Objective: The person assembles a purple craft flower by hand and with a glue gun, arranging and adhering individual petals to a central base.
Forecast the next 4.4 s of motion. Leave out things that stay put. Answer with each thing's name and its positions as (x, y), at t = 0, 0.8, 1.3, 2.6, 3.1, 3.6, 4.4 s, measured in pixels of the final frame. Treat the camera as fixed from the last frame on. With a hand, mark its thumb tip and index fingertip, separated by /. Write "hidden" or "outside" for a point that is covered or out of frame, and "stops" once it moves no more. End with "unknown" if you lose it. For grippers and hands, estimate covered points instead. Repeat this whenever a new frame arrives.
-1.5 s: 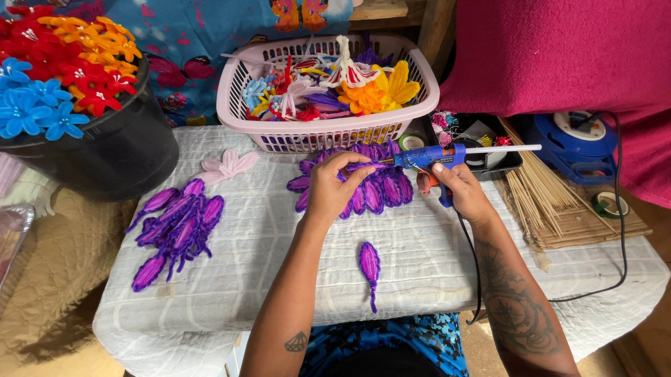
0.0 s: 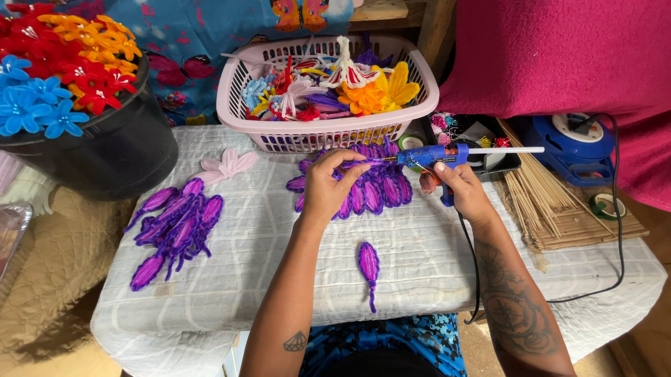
blue hot glue gun: (440, 157) (443, 156) (444, 156) (545, 203) (536, 208) stops
purple pipe-cleaner petal: (359, 163) (356, 162) (356, 161) (341, 152) (344, 148) (349, 148) (343, 142)
purple pipe-cleaner petal: (368, 263) (368, 263) (368, 263) (368, 263) (368, 263) (364, 260) (402, 241)
left hand: (368, 165)/(365, 158) (366, 162)/(362, 157) (365, 161)/(361, 156) (349, 159)/(342, 145) (345, 154)/(347, 147) (354, 155)/(349, 147) (345, 148)/(344, 145)
right hand: (424, 160)/(423, 188) (426, 158)/(426, 188) (432, 159)/(427, 186) (528, 217)/(556, 229) (522, 222)/(523, 212) (363, 275)/(367, 255) (401, 245)/(397, 239)

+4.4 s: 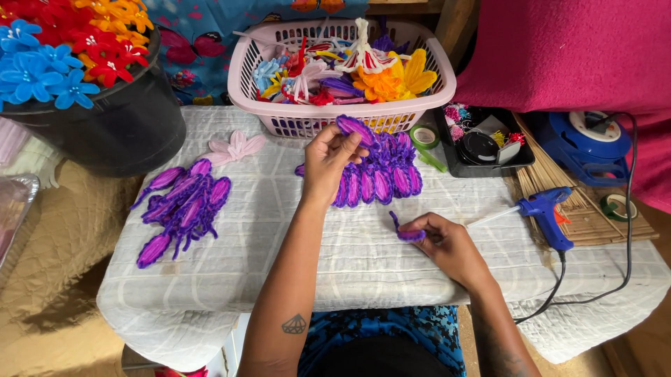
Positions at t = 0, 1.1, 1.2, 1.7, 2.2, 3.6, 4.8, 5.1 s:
purple pipe-cleaner petal: (355, 130) (369, 137) (370, 138) (374, 137) (378, 141) stops
purple pipe-cleaner petal: (410, 234) (417, 136) (418, 145) (414, 137) (411, 138) stops
left hand: (357, 136)/(356, 133) (378, 148)/(374, 148) (379, 148)/(376, 150) (379, 149)/(374, 153) (382, 151)/(378, 153) (384, 155)/(380, 155) (388, 156)/(385, 153) (388, 156)/(385, 151)
right hand: (409, 237)/(405, 232) (405, 147)/(406, 145) (405, 148)/(405, 145) (406, 151)/(407, 151) (402, 152)/(405, 154) (398, 153)/(400, 153) stops

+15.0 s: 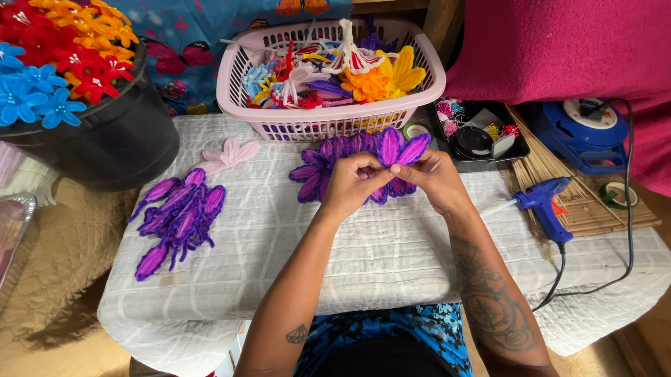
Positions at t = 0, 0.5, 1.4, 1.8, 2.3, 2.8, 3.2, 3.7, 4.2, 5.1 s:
purple pipe-cleaner petal: (414, 149) (418, 154) (425, 158) (425, 159) (414, 147) (412, 140) (421, 149) (413, 147) (409, 143) (413, 147)
right hand: (387, 166)/(393, 163) (392, 166)/(402, 170) (402, 161)/(413, 165) (404, 161)/(412, 162) (441, 133)/(436, 130) (401, 155)/(402, 150) (395, 154)/(400, 163) (394, 158)/(417, 122) (390, 160)/(400, 145) (399, 157)/(404, 158)

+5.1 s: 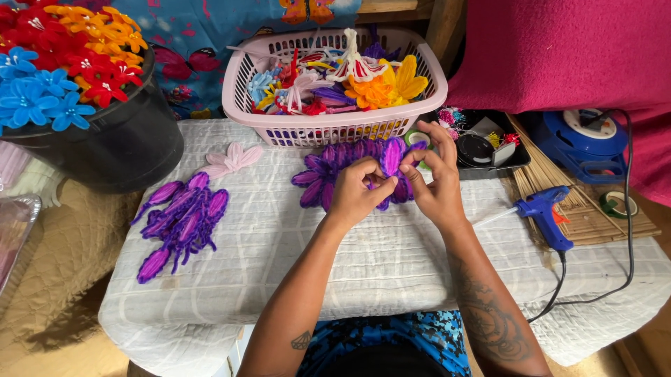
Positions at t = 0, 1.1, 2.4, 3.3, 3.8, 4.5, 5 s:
purple pipe-cleaner petal: (391, 156) (375, 142) (375, 141) (375, 140) (378, 142) (384, 149) (391, 159)
purple pipe-cleaner petal: (414, 153) (401, 140) (402, 140) (401, 139) (404, 141) (408, 147) (407, 151)
left hand: (395, 182)/(386, 181) (388, 165)/(383, 167) (388, 165)/(385, 166) (387, 165)/(384, 166) (391, 166)/(386, 167) (393, 176)/(384, 176) (392, 179)/(379, 179)
right hand: (401, 162)/(405, 163) (434, 144)/(442, 141) (424, 147)/(434, 147) (439, 139)/(435, 146) (414, 148)/(417, 139) (403, 156)/(432, 132) (398, 164)/(403, 164)

